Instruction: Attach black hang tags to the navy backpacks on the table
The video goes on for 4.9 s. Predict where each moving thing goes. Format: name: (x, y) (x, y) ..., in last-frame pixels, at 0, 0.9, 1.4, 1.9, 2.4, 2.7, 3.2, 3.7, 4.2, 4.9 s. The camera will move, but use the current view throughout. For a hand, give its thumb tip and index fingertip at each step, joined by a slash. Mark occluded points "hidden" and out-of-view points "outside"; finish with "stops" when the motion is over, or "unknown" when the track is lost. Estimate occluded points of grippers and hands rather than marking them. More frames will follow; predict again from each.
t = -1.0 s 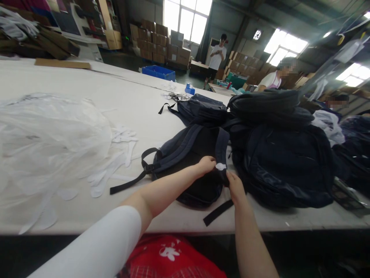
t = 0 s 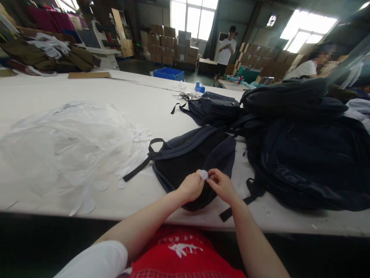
white paper tag strip: (203, 175) (235, 173) (218, 181) (218, 170) (232, 210) (256, 204) (272, 195) (270, 197) (258, 197) (257, 223)
left hand: (203, 178)/(204, 181) (202, 183)/(192, 171) (184, 164)/(184, 168) (191, 167)/(190, 167) (205, 170)/(203, 163) (216, 186)/(214, 189) (245, 194)/(236, 181) (241, 192)/(230, 181) (216, 178)/(216, 178) (215, 190)/(217, 204)
right hand: (207, 180)/(207, 177) (233, 174)/(232, 176) (211, 177)/(210, 177) (210, 172)/(211, 172) (223, 193)/(225, 197) (250, 190)/(249, 188) (269, 177)/(264, 180) (268, 179)/(265, 183) (253, 182)/(260, 191) (250, 197)/(248, 205)

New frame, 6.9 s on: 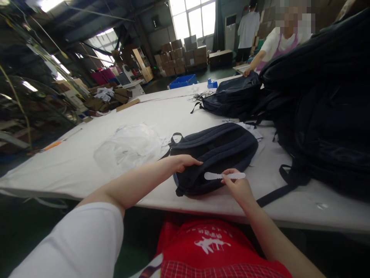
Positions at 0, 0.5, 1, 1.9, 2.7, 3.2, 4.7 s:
navy backpack: (214, 153) (212, 155) (212, 154) (211, 156) (210, 155) (211, 156) (202, 154)
white paper tag strip: (225, 176) (231, 178) (213, 181) (218, 175) (216, 171) (213, 173) (211, 178)
left hand: (202, 165)/(202, 169) (202, 164)/(203, 168) (202, 163)/(203, 170) (201, 169)/(202, 170) (200, 166)/(200, 166) (199, 169)/(199, 169) (187, 174)/(189, 178)
right hand: (222, 174)/(224, 174) (226, 168)/(222, 168) (203, 177)/(206, 178) (217, 172)/(216, 173) (204, 174)/(206, 171) (199, 178)/(199, 173) (197, 180)/(201, 175)

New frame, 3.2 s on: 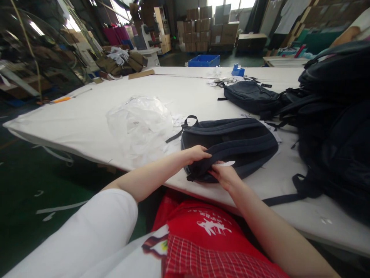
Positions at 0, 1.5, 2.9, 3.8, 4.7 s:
navy backpack: (228, 148) (219, 143) stops
white paper tag strip: (226, 164) (224, 169) (207, 164) stops
left hand: (212, 158)/(211, 157) (199, 160)/(199, 163) (205, 166)/(208, 168) (204, 166)/(208, 165) (203, 163)/(205, 159)

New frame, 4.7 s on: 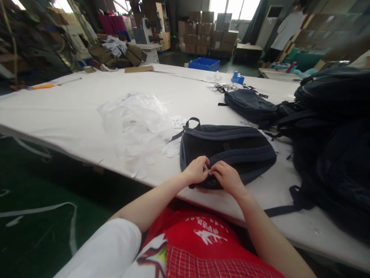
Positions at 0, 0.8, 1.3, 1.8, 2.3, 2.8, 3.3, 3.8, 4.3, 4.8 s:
white paper tag strip: (209, 171) (204, 165) (207, 164) (207, 168) stops
left hand: (206, 171)/(209, 166) (197, 161)/(193, 152) (205, 162)/(206, 161) (206, 165)/(204, 162) (206, 165)/(204, 162) (206, 165)/(205, 162) (207, 166)/(206, 163) (205, 168)/(207, 166) (206, 169)/(207, 171) (206, 170)/(208, 173)
right hand: (213, 170)/(211, 173) (208, 164)/(209, 166) (206, 162)/(207, 164) (205, 162)/(205, 161) (207, 163)/(207, 165) (207, 162)/(206, 164) (209, 163)/(209, 165) (211, 169)/(211, 172) (208, 166)/(206, 168) (210, 164)/(209, 167)

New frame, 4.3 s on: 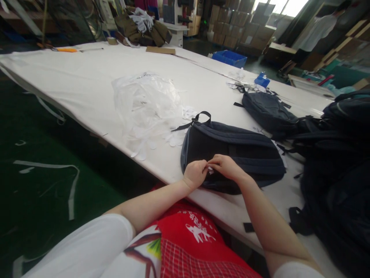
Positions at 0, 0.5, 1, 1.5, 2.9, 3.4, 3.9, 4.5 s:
navy backpack: (232, 155) (233, 156) (232, 156) (231, 155) (239, 162) (247, 166) (243, 168) (237, 162)
white paper tag strip: (210, 169) (211, 168) (209, 168) (209, 168) (263, 179) stops
left hand: (206, 167)/(207, 169) (206, 169)/(207, 172) (208, 177)/(209, 176) (208, 176)/(211, 174) (202, 163)/(216, 158) (222, 167)/(221, 162) (225, 181)/(225, 179) (219, 191)/(224, 183)
right hand: (209, 165)/(206, 167) (211, 164)/(209, 166) (211, 166)/(209, 164) (213, 164)/(212, 167) (284, 211)/(282, 211) (294, 228)/(294, 225) (295, 212)/(266, 204) (267, 196)/(270, 195)

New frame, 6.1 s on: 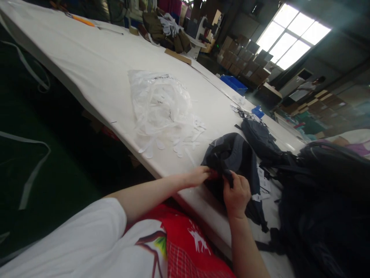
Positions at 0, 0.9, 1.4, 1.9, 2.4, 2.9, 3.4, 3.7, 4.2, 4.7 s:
navy backpack: (234, 176) (235, 181) (233, 175) (243, 176) (240, 176) (247, 182) (249, 182) (250, 185) (250, 185) (245, 182)
left hand: (213, 180)/(218, 182) (211, 162)/(209, 161) unknown
right hand: (226, 178)/(228, 172) (214, 177)/(222, 169) (200, 184)/(208, 172) (199, 187)/(203, 177) (268, 223)/(259, 220) (264, 213)/(255, 212) (253, 218)/(247, 216) (258, 219)/(255, 216) (249, 218)/(248, 213) (267, 213)/(260, 214)

